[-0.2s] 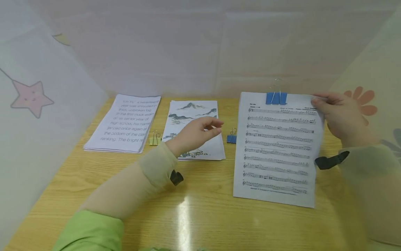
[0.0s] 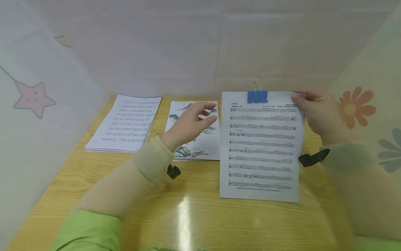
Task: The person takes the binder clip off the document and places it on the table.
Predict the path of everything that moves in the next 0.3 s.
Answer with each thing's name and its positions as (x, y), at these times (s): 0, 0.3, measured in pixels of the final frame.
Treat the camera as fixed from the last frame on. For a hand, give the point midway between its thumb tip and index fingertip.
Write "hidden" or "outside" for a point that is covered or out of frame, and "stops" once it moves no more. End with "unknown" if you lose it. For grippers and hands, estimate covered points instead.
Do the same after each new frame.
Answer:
sheet music document: (261, 146) (240, 142)
large blue binder clip: (258, 96) (237, 92)
left hand: (220, 112) (211, 91)
right hand: (295, 93) (274, 89)

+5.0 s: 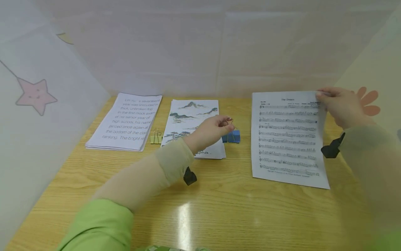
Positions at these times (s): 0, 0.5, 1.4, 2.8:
large blue binder clip: (231, 136) (242, 147) (245, 156) (245, 153)
left hand: (239, 123) (251, 135) (253, 143) (240, 132)
right hand: (322, 91) (316, 94) (305, 100) (297, 99)

